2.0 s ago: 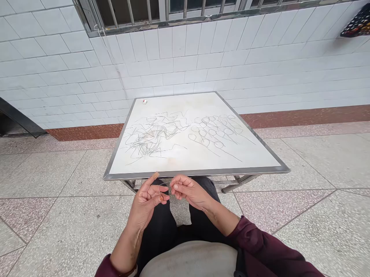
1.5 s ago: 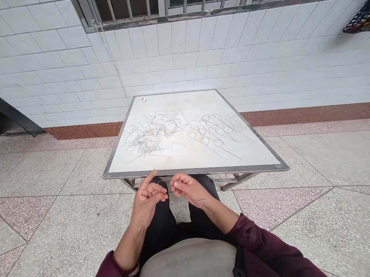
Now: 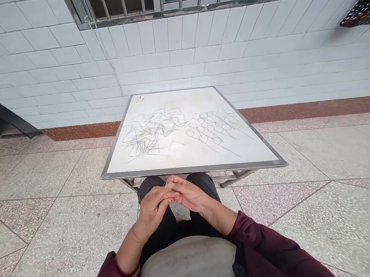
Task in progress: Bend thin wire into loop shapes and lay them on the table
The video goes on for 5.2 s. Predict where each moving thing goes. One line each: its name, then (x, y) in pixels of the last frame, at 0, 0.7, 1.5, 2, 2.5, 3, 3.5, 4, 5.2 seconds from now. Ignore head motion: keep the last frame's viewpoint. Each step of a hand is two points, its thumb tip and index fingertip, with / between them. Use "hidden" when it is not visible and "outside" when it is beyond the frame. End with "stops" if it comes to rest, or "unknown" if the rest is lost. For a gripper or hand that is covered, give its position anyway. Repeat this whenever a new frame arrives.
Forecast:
thin wire with loop: (168, 187) (168, 190) (168, 194) (167, 193) (168, 196) (166, 196) (168, 195) (167, 196) hidden
left hand: (171, 199)/(175, 188) (176, 206)/(187, 196) (167, 188)/(169, 174) (166, 190)/(170, 175) (165, 196)/(174, 179) (162, 197)/(173, 178) (155, 196)/(162, 174) (161, 196)/(169, 170) (170, 192)/(183, 173)
right hand: (170, 184)/(170, 187) (170, 183)/(170, 189) (170, 195)/(170, 196) (169, 195)/(171, 199) (170, 200)/(172, 204) (169, 199)/(170, 203) (181, 191)/(181, 196) (171, 196)/(169, 197) (174, 186)/(175, 190)

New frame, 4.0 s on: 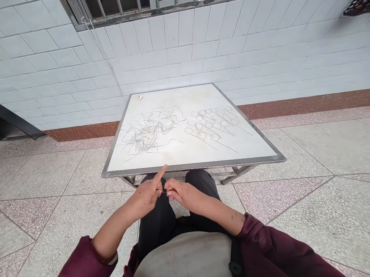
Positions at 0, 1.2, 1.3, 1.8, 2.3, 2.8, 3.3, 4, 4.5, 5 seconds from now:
thin wire with loop: (164, 192) hidden hidden (170, 181) (171, 180) (170, 180) (171, 180) (172, 182) stops
left hand: (158, 192)/(166, 167) (167, 188)/(180, 170) (166, 188)/(182, 172) (171, 184)/(159, 167) (169, 182)/(160, 170) (167, 183)/(159, 171) (169, 185)/(161, 172) (170, 188)/(164, 176) (172, 189)/(167, 177) (173, 190)/(168, 178)
right hand: (168, 192)/(167, 193) (172, 182)/(172, 186) (173, 181)/(174, 185) (176, 176)/(176, 181) (174, 177)/(175, 181) (173, 179)/(173, 184) (175, 179)/(170, 174) (179, 183)/(171, 177) (182, 184)/(176, 185) (180, 182)/(174, 186)

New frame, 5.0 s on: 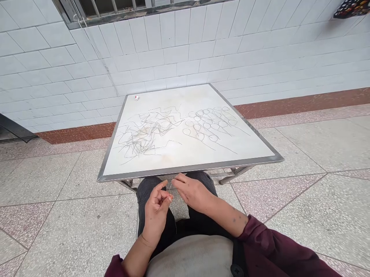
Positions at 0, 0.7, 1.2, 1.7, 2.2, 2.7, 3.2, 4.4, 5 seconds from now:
left hand: (172, 195)/(167, 183) (172, 196)/(167, 182) (166, 192)/(160, 179) (162, 189)/(155, 179) (165, 192)/(157, 179) (165, 192)/(158, 180) (170, 195)/(162, 181) (169, 195)/(160, 180) (165, 192)/(156, 179)
right hand: (179, 187)/(173, 191) (173, 186)/(174, 189) (170, 189)/(167, 180) (169, 186)/(170, 184) (170, 186)/(172, 184) (169, 188)/(171, 184) (174, 181)/(168, 180) (172, 182)/(166, 182) (169, 179)/(164, 176)

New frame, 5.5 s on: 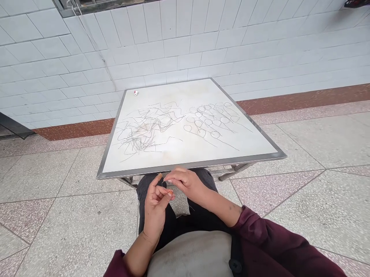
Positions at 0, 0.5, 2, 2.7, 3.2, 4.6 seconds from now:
thin wire with loop: (167, 185) (165, 187) (190, 158) (229, 134) (222, 136) (193, 180)
left hand: (169, 191)/(161, 176) (165, 190)/(156, 176) (191, 169)/(183, 158) (166, 186)/(162, 179) (172, 182)/(168, 176) (192, 185)/(188, 172)
right hand: (169, 180)/(163, 181) (169, 184)/(166, 181) (199, 164)/(196, 163) (239, 142)/(235, 141) (231, 144)/(229, 144) (198, 180)/(195, 183)

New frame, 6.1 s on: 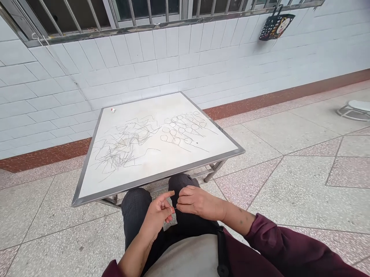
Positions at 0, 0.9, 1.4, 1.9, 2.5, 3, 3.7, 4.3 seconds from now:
thin wire with loop: (175, 208) (201, 143) (199, 139) (201, 142) stops
thin bent wire: (149, 149) (149, 149) (149, 149) (149, 149) (149, 149) (140, 160) (143, 160) (135, 180)
left hand: (176, 208)/(174, 193) (161, 187)/(158, 184) unknown
right hand: (181, 210)/(181, 211) (213, 145)/(210, 146) (203, 141)/(201, 142) (214, 147)/(211, 146) (164, 169)/(161, 170) (144, 158)/(142, 161) (149, 157)/(147, 157) (142, 174)/(138, 174)

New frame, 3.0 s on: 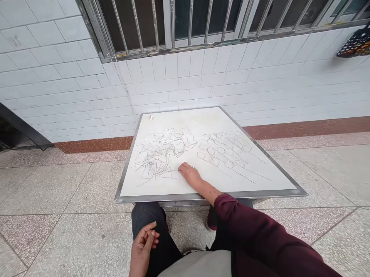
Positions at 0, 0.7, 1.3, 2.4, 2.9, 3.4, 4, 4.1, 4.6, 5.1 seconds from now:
thin bent wire: (175, 171) (189, 177) (184, 199) (181, 204) (183, 203) (182, 211) stops
left hand: (154, 232)/(155, 225) (161, 223)/(160, 215) (179, 215)/(181, 208) (177, 210)/(178, 194) (185, 221)/(173, 191) (178, 210)/(157, 187) (180, 213)/(176, 194) (180, 213)/(177, 194) (182, 216)/(185, 195) (181, 212)/(182, 191)
right hand: (180, 170)/(178, 172) (199, 177)/(194, 176) (195, 196)/(189, 193) (192, 208)/(184, 204) (193, 204)/(187, 199) (183, 216)/(183, 215) (185, 221)/(182, 222) (185, 219)/(183, 222) (186, 215)/(187, 217) (187, 217)/(185, 218)

